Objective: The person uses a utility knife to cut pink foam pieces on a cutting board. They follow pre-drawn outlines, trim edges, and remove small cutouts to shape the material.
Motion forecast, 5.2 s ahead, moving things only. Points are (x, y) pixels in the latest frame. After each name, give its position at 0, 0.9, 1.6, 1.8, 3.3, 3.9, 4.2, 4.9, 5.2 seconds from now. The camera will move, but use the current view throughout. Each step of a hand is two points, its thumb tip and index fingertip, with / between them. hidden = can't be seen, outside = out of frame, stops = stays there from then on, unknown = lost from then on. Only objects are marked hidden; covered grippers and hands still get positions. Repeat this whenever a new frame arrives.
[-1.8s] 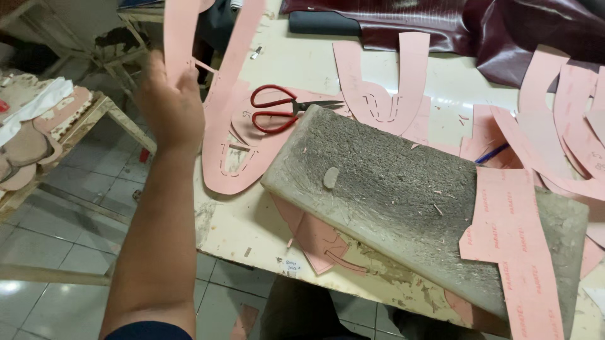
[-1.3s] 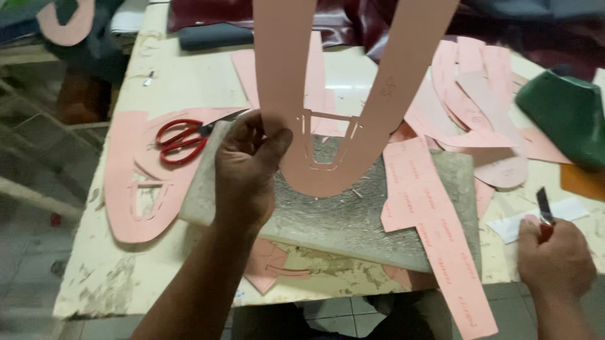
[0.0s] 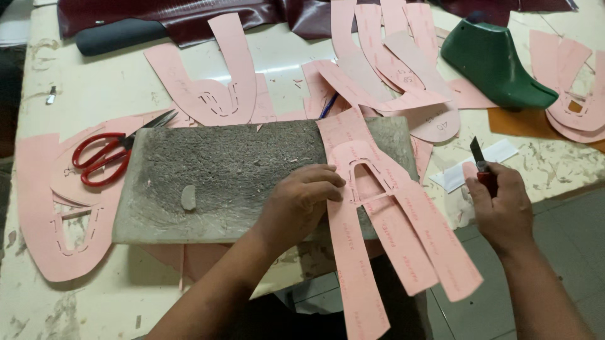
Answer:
pink U-shaped shoe pattern with slotted cutout: (378, 200) (366, 197) (366, 192) (366, 191) (361, 195) (365, 177) (329, 175) (342, 184) (343, 184)
red utility knife: (486, 176) (405, 207) (404, 205) (404, 196) (463, 265) (443, 293) (419, 255) (398, 243) (399, 241)
left hand: (330, 193)/(337, 197) (356, 196)/(345, 156) (354, 194)/(344, 154) (353, 193)/(344, 152) (337, 217)/(324, 183) (334, 238)/(352, 198) (306, 222)/(318, 192) (349, 242)/(357, 220) (348, 242)/(358, 221)
right hand: (471, 178)/(487, 166) (409, 223)/(405, 204) (405, 217)/(407, 201) (405, 214)/(407, 195) (439, 261)/(460, 260) (425, 300)/(427, 273) (420, 271)/(419, 242) (399, 261)/(396, 236) (399, 258)/(397, 236)

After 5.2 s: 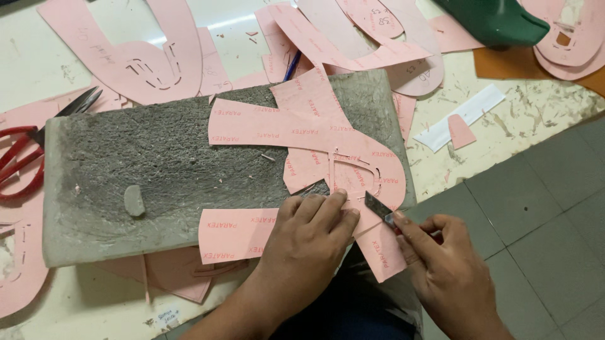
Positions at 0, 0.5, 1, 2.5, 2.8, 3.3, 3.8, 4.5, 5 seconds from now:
pink U-shaped shoe pattern with slotted cutout: (331, 170) (332, 171) (334, 170) (335, 159) (335, 163) (340, 157) (336, 153) stops
red utility knife: (397, 223) (399, 221) (404, 218) (403, 209) (428, 190) (410, 219) (387, 201) (389, 185) (390, 182)
left hand: (344, 236)/(353, 212) (343, 236)/(352, 211) (337, 237)/(352, 214) (328, 234)/(346, 209) (336, 239)/(346, 222) (320, 216)/(330, 205) (333, 232)/(348, 210) (330, 234)/(345, 213) (329, 234)/(343, 214)
right hand: (398, 242)/(395, 217) (402, 242)/(397, 215) (408, 238)/(402, 211) (402, 223)/(398, 197) (430, 203)/(428, 178) (414, 234)/(408, 210) (387, 218)/(384, 191) (389, 201)/(387, 174) (389, 196)/(387, 171)

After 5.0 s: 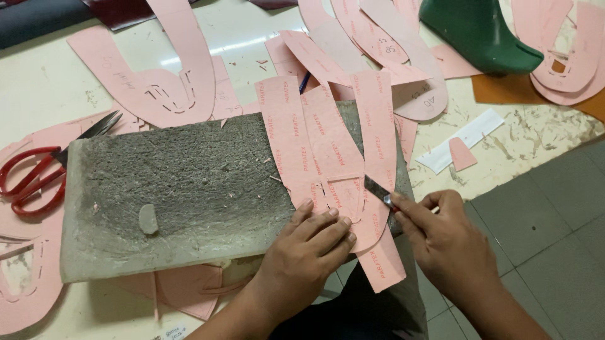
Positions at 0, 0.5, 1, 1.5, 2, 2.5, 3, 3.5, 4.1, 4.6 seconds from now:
pink U-shaped shoe pattern with slotted cutout: (342, 178) (344, 180) (346, 174) (378, 205) (383, 202) (382, 204) (362, 164) (340, 134) (346, 137) (332, 146)
red utility knife: (395, 205) (457, 197) (416, 246) (445, 263) (424, 231) (422, 236) (483, 262) (477, 213) (512, 176) (476, 241)
left hand: (337, 256)/(350, 236) (345, 270)/(341, 249) (336, 248)/(345, 257) (348, 217)/(319, 156) (355, 204)/(324, 151) (354, 202)/(329, 151) (322, 177)/(313, 150) (309, 158)/(310, 141) (320, 165)/(322, 150) (319, 171)/(284, 142)
right hand: (394, 219)/(392, 194) (425, 199)/(446, 169) (389, 247)/(396, 239) (437, 255)/(432, 252) (429, 243)/(423, 217) (428, 250)/(419, 222) (489, 247)/(478, 238) (506, 222)/(506, 209) (454, 228)/(453, 203) (404, 238)/(407, 228)

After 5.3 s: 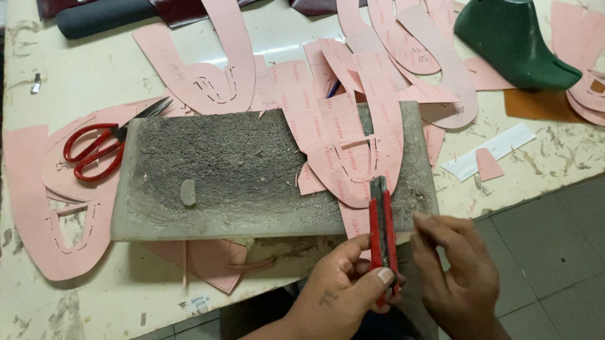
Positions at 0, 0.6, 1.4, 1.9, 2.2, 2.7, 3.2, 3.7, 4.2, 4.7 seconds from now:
pink U-shaped shoe pattern with slotted cutout: (354, 142) (354, 142) (354, 142) (354, 142) (354, 142) (354, 140) (358, 134) (363, 139) (367, 138) (323, 197)
red utility knife: (382, 241) (380, 240) (401, 242) (416, 247) (432, 233) (457, 221) (488, 233) (467, 217) (460, 145) (492, 185)
left hand: (385, 272)/(395, 251) (370, 260)/(387, 234) (393, 272)/(402, 233) (416, 283)/(421, 243) (417, 269)/(416, 237) (341, 168)/(384, 139) (360, 176)/(396, 149) (352, 172)/(351, 140) (383, 155)/(411, 108) (339, 140)/(328, 138)
right hand: (413, 235)/(421, 215) (384, 277)/(389, 250) (410, 277)/(414, 256) (424, 265)/(430, 251) (434, 255)/(432, 233) (471, 249)/(480, 222) (454, 223)/(467, 207) (447, 195)/(424, 183) (418, 165)/(417, 149) (458, 166)/(453, 155)

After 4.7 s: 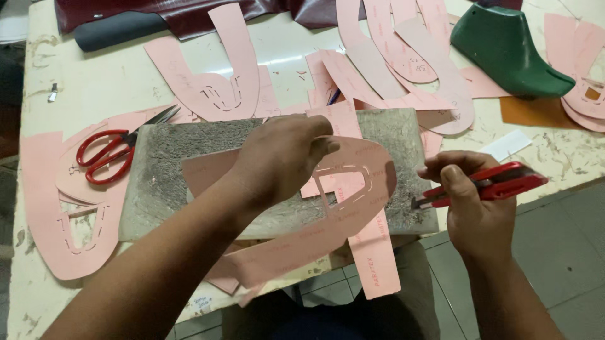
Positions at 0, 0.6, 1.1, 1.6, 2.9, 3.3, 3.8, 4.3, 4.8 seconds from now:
pink U-shaped shoe pattern with slotted cutout: (321, 196) (326, 209) (327, 210) (329, 210) (331, 206) (332, 207) (333, 207) (337, 205) (339, 206)
red utility knife: (484, 185) (452, 210) (443, 209) (435, 210) (431, 208) (427, 205) (425, 208) (430, 185) (429, 191)
long pink printed scrap strip: (352, 194) (352, 194) (352, 194) (352, 194) (352, 194) (352, 194) (352, 194) (339, 182) (346, 188)
left hand: (337, 143)/(327, 141) (333, 170)/(310, 158) (356, 171)/(339, 152) (354, 166)/(338, 154) (353, 160)/(336, 147) (351, 160)/(335, 148) (351, 159)/(335, 147) (351, 161)/(339, 138) (348, 163)/(338, 144)
right hand: (451, 167)/(447, 157) (395, 194)/(396, 181) (392, 192)/(390, 178) (387, 193)/(384, 180) (383, 191)/(384, 178) (382, 186)/(381, 172) (380, 184)/(382, 173) (384, 174)/(381, 164) (383, 178)/(381, 165)

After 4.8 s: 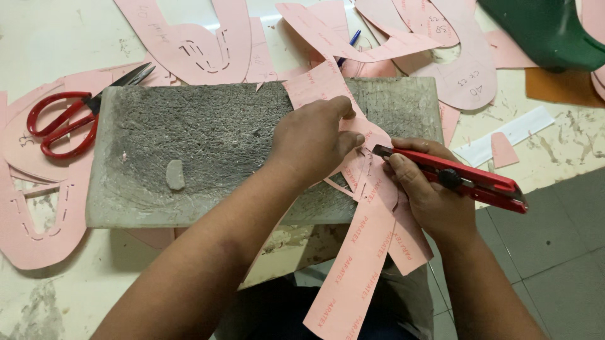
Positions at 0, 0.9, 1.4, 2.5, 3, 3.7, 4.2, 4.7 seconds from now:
pink U-shaped shoe pattern with slotted cutout: (346, 191) (348, 191) (349, 191) (355, 196) stops
red utility knife: (452, 177) (443, 184) (441, 187) (443, 188) (447, 187) (451, 178) stops

